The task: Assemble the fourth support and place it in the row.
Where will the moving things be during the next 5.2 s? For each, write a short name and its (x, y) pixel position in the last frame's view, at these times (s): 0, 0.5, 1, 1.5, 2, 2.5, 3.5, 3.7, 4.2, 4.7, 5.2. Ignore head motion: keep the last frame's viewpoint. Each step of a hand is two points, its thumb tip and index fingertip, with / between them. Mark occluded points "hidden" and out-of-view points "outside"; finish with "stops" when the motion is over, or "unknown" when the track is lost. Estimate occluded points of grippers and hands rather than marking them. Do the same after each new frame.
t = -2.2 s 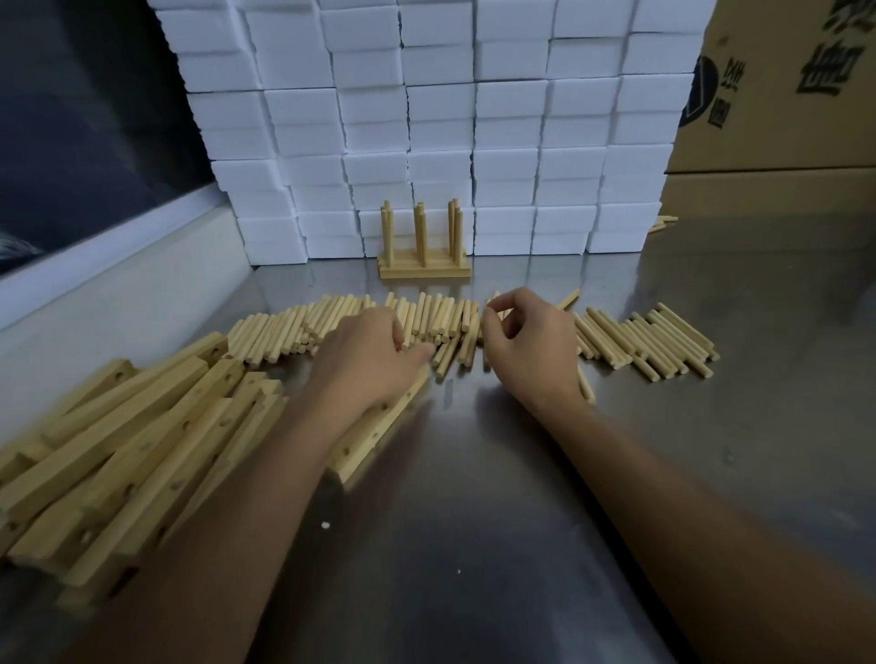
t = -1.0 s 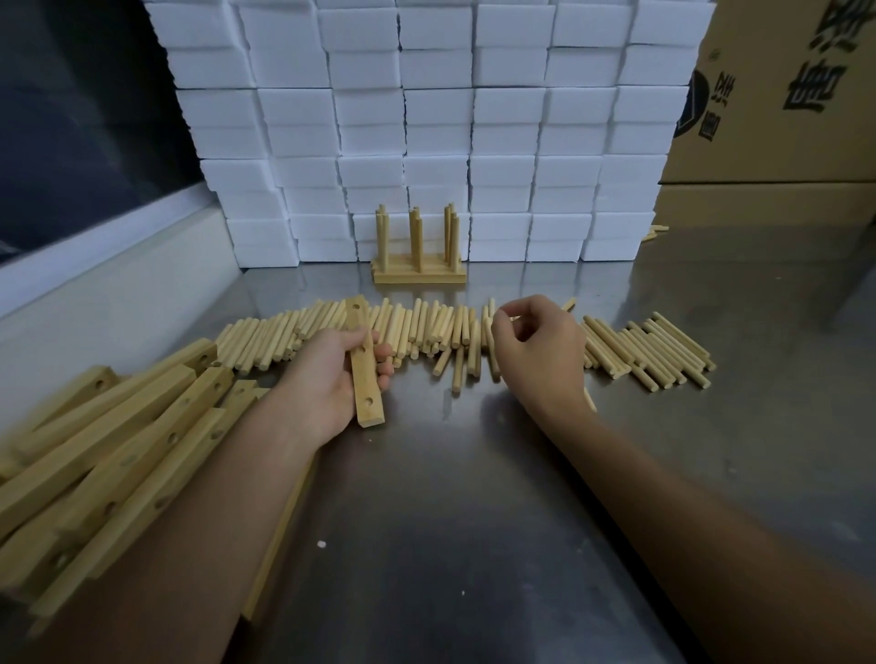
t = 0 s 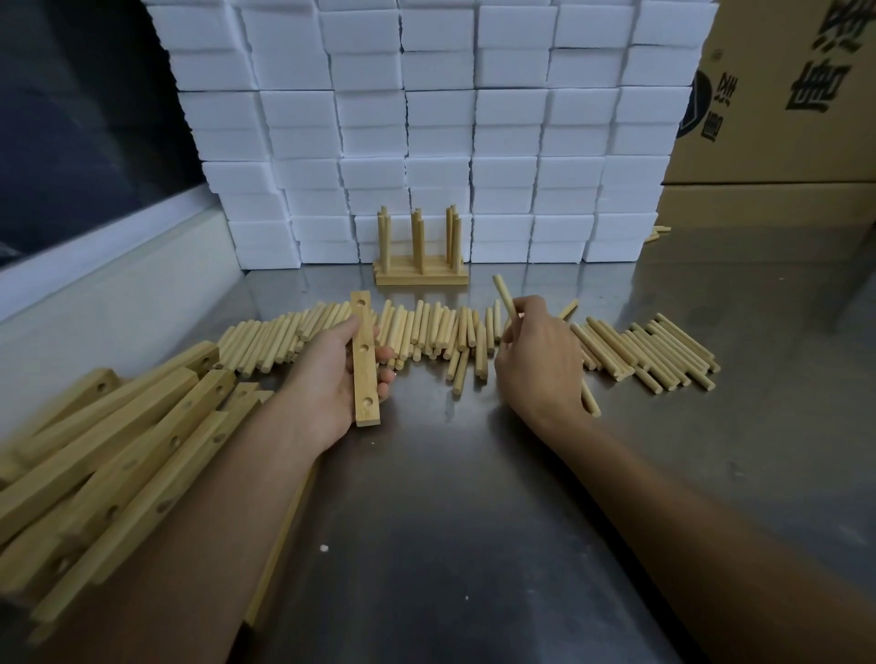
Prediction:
wooden bar with three holes: (364, 359) (365, 359) (365, 359) (365, 359) (374, 357) (403, 361) stops
round wooden dowel: (509, 304) (529, 311) (529, 298) (518, 306) (515, 303) (469, 323) (479, 333) (482, 333) (481, 334) (477, 335) (485, 338)
left hand: (361, 316)/(390, 331) (369, 322)/(390, 331) (376, 330)/(391, 334) (371, 327)/(391, 333) (384, 326)/(400, 329) (428, 338)/(426, 315) (431, 357)/(431, 303) (425, 359)/(433, 302) (430, 354)/(438, 309) (422, 351)/(425, 310) (429, 348)/(431, 298)
right hand: (515, 337)/(511, 321) (510, 283)/(526, 337) (520, 288)/(513, 317) (516, 305)/(510, 281) (508, 300)/(500, 266) (461, 325)/(453, 304) (472, 327)/(465, 321) (474, 326)/(467, 318) (467, 326)/(463, 314) (459, 331)/(464, 319) (466, 327)/(458, 312)

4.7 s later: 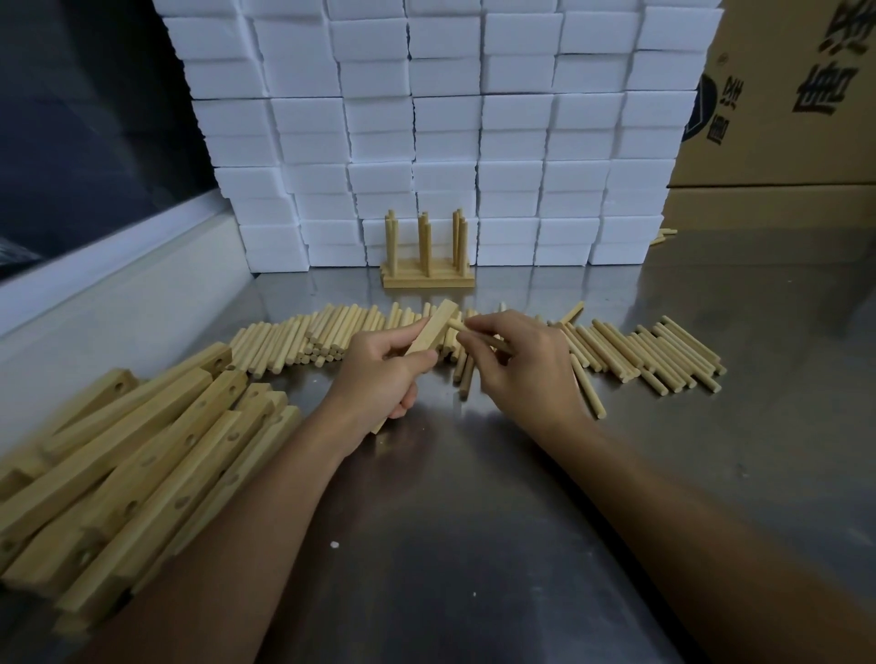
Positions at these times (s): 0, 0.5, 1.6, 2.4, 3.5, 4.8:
wooden bar with three holes: (413, 359) (416, 358) (388, 356) (373, 359) (379, 342) (380, 346)
round wooden dowel: (483, 337) (491, 340) (453, 302) (400, 274) (392, 257) (403, 263)
left hand: (430, 352)/(432, 313) (436, 350)/(438, 301) (401, 339)/(399, 312) (381, 336)/(394, 345) (386, 327)/(394, 326) (390, 338)/(399, 339)
right hand: (466, 333)/(471, 321) (473, 329)/(465, 314) (505, 300)/(503, 296) (460, 354)/(473, 369) (503, 345)/(501, 322) (496, 326)/(500, 325)

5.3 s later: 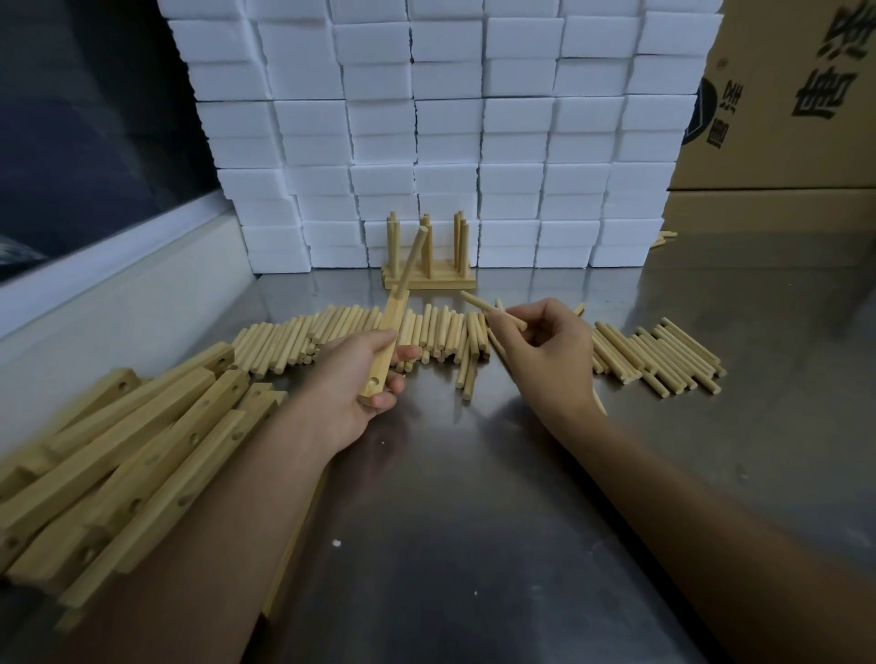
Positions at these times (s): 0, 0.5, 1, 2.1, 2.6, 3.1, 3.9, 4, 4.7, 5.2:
wooden bar with three holes: (383, 346) (389, 347) (409, 348) (421, 358) (427, 365) (423, 364) (387, 376) (387, 380) (388, 385) (382, 381)
round wooden dowel: (412, 261) (418, 265) (447, 266) (467, 286) (476, 297) (466, 289) (390, 273) (387, 276) stops
round wooden dowel: (493, 311) (495, 322) (470, 315) (444, 325) (450, 328) (447, 326) (404, 313) (401, 316) (388, 327) (391, 320)
left hand: (395, 338)/(405, 338) (402, 340)/(411, 340) (420, 348)/(432, 342) (428, 362)/(445, 354) (435, 370)/(451, 372) (430, 369)/(446, 369) (363, 308)/(414, 333) (361, 312)/(412, 335) (371, 313)/(410, 336) (366, 317)/(406, 340)
right hand: (495, 314)/(504, 320) (499, 298)/(508, 287) (483, 301)/(494, 301) (442, 317)/(439, 318) (436, 319)/(454, 340) (446, 316)/(444, 331) (399, 310)/(394, 300) (394, 314)/(389, 309) (382, 318)/(371, 329) (383, 319)/(374, 314)

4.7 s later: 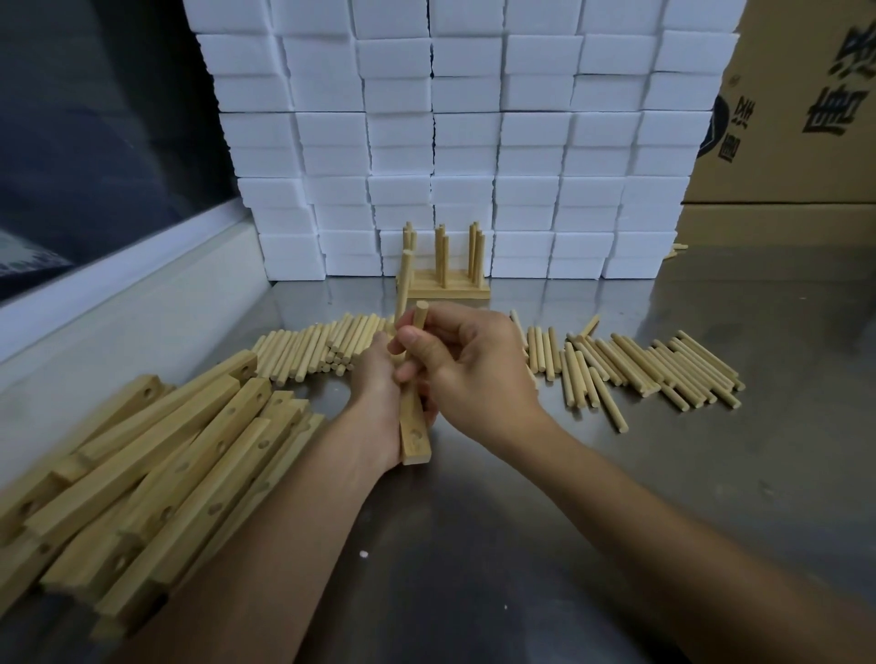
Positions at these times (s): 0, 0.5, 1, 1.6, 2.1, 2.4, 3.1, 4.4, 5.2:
wooden bar with three holes: (409, 394) (403, 390) (376, 381) (378, 381) (377, 379) (377, 380) (375, 380) (379, 387) (381, 389)
round wooden dowel: (404, 288) (403, 287) (357, 284) (363, 283) (363, 283) (363, 283) (354, 287) (359, 293) (357, 294)
round wooden dowel: (415, 338) (418, 331) (381, 322) (386, 323) (387, 323) (386, 323) (377, 322) (382, 329) (386, 332)
round wooden dowel: hidden hidden hidden (493, 352) (482, 320) (516, 322) (433, 364) (406, 358) (412, 370)
left hand: (393, 322)/(433, 347) (387, 327)/(428, 350) (345, 324)/(387, 348) (350, 321)/(389, 349) (350, 321)/(391, 349) (350, 321)/(390, 350) (343, 328)/(385, 350) (341, 338)/(387, 343) (346, 344)/(399, 350)
right hand: (408, 329)/(398, 340) (410, 330)/(401, 325) (475, 358)/(493, 351) (503, 371)/(510, 377) (493, 287)/(500, 306) (530, 260)/(504, 273) (426, 340)/(419, 370) (379, 361)/(410, 386) (393, 370)/(408, 383)

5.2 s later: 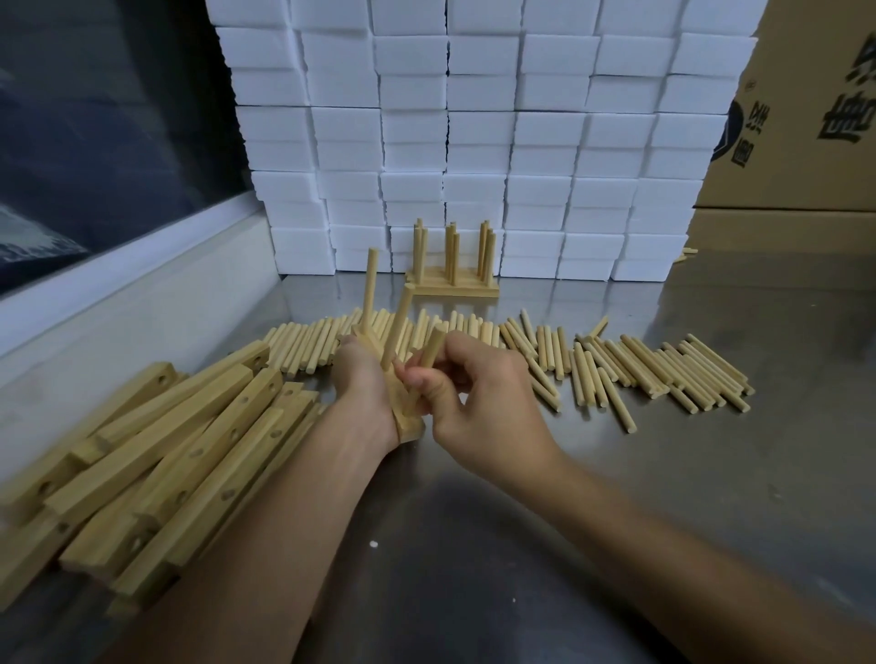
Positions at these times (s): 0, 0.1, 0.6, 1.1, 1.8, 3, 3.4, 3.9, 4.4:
wooden bar with three holes: (390, 383) (391, 383) (391, 384) (393, 387) (380, 377) (454, 295) stops
round wooden dowel: (370, 289) (370, 289) (375, 288) (381, 289) (353, 286) (419, 241) (408, 266) (414, 261) (413, 259)
round wooden dowel: (397, 327) (397, 327) (400, 328) (402, 328) (386, 317) (468, 253) (448, 262) stops
round wooden dowel: (424, 364) (425, 367) (421, 370) (420, 377) (418, 347) (517, 262) (488, 261) stops
left hand: (357, 338)/(410, 345) (356, 335)/(406, 348) (365, 333)/(404, 348) (365, 328)/(414, 349) (343, 329)/(390, 343) (364, 321)/(394, 340) (372, 327)/(398, 342) stops
right hand: (406, 364)/(420, 377) (407, 365)/(425, 381) (410, 366)/(410, 380) (413, 370)/(409, 383) (386, 372)/(406, 373) (503, 300)/(504, 302) (492, 291)/(493, 288) (488, 297)/(492, 294) (489, 294)/(497, 294)

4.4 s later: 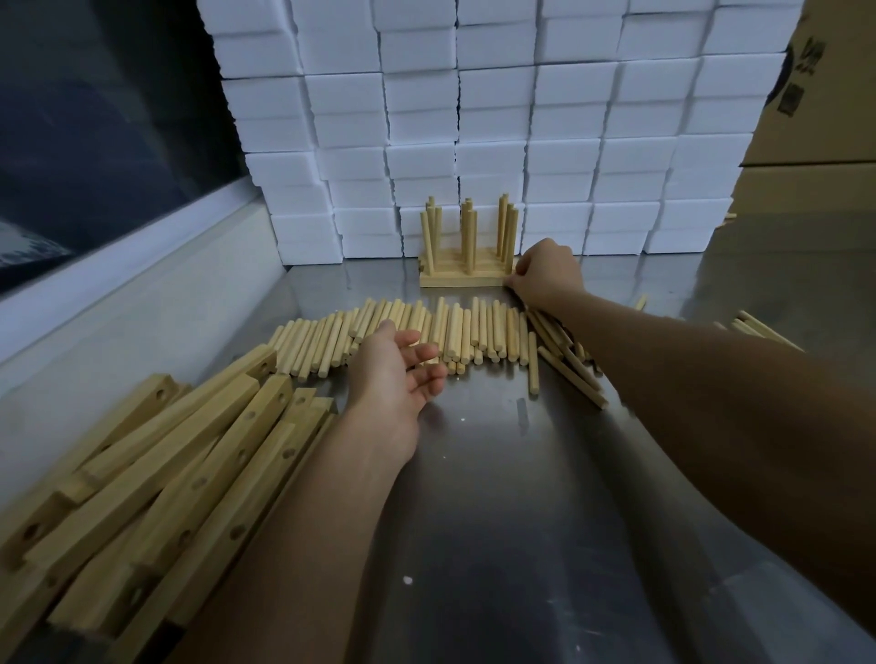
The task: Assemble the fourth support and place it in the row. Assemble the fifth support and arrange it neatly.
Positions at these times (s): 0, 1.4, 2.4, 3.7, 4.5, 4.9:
wooden bar with three holes: hidden (354, 536) (399, 449) (483, 357) (437, 325) (432, 339)
left hand: (391, 320)/(421, 336) (433, 462)/(368, 398) (419, 414)/(384, 406) (500, 321)/(480, 325) (438, 320)/(454, 298) (428, 325)/(453, 311)
right hand: (512, 276)/(520, 276) (512, 334)/(506, 334) (519, 332)/(514, 336) (506, 332)/(504, 338) (517, 326)/(512, 328) (558, 297)/(552, 298)

